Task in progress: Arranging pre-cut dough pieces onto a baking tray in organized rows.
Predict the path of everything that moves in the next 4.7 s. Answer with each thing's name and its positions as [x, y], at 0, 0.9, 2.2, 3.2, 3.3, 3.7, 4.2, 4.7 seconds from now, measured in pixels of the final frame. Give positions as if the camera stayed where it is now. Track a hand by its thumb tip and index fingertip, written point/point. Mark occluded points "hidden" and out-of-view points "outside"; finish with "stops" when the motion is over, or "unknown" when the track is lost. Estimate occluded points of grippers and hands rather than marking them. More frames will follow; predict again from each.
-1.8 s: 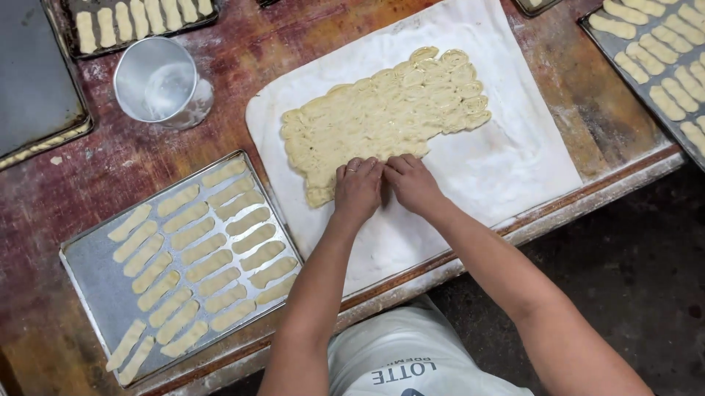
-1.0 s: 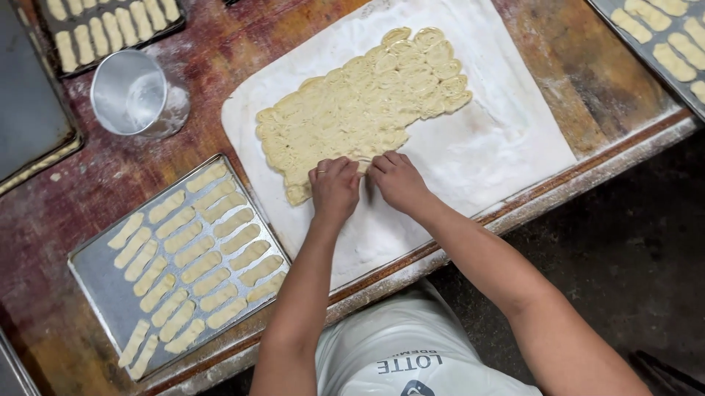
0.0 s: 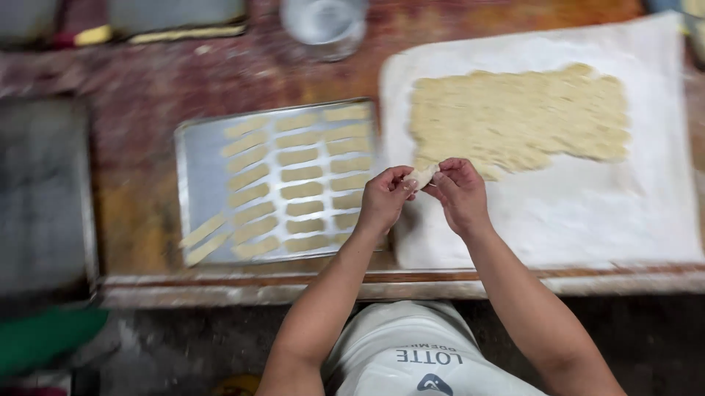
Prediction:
pale oblong dough piece: [421, 176] [199, 213] hidden [200, 210] stops
pale oblong dough piece: hidden hidden hidden [562, 221] [560, 222] [460, 182] [221, 191] [203, 191]
left hand: [412, 183]/[410, 170] [188, 217]/[187, 209] [221, 218]/[201, 194] [520, 202]/[525, 193] [529, 210]/[533, 202] [452, 186]/[451, 174] [221, 196]/[217, 185] [198, 197]/[195, 193]
right hand: [437, 175]/[441, 166] [216, 202]/[217, 198] [254, 226]/[250, 189] [568, 227]/[566, 224] [562, 225]/[561, 227] [470, 188]/[476, 177] [222, 192]/[218, 184] [210, 189]/[212, 185]

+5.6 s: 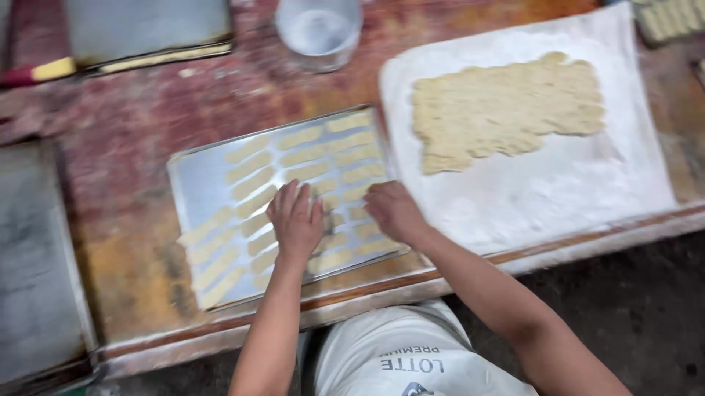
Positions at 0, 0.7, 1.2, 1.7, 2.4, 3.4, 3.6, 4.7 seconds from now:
pale oblong dough piece: hidden [442, 164] [569, 189] [478, 167] [206, 200] stops
left hand: [319, 202]/[308, 186] [437, 167]/[438, 157] [524, 183]/[524, 176] [465, 176]/[459, 160] [197, 205]/[196, 198] [206, 219]/[191, 203] [218, 217]/[194, 199] [423, 172]/[416, 152]
right hand: [366, 207]/[362, 200] [451, 174]/[449, 172] [572, 192]/[570, 191] [490, 171]/[492, 163] [212, 196]/[212, 189] [208, 225]/[206, 195] [246, 230]/[234, 195] [439, 167]/[438, 161]

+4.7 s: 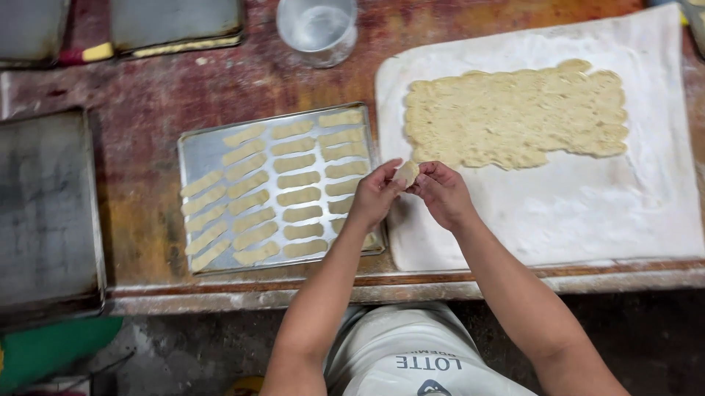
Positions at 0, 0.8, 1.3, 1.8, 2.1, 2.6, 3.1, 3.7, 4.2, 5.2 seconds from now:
pale oblong dough piece: [407, 174] [203, 165] stops
pale oblong dough piece: hidden hidden hidden hidden hidden hidden [516, 155] [583, 198] [331, 152] [205, 142]
left hand: [404, 180]/[401, 160] [192, 167]/[194, 162] [203, 170]/[203, 166] [189, 180]/[183, 163] [215, 179]/[203, 160] [459, 171]/[458, 158] [509, 158]/[512, 149] [543, 199]/[546, 195] [332, 158]/[327, 144] [199, 146]/[198, 144]
right hand: [418, 178]/[418, 172] [211, 162]/[209, 156] [204, 163]/[207, 160] [199, 188]/[202, 159] [236, 203]/[231, 171] [511, 182]/[511, 175] [522, 168]/[521, 166] [584, 202]/[582, 201] [341, 160]/[338, 142] [212, 140]/[217, 140]

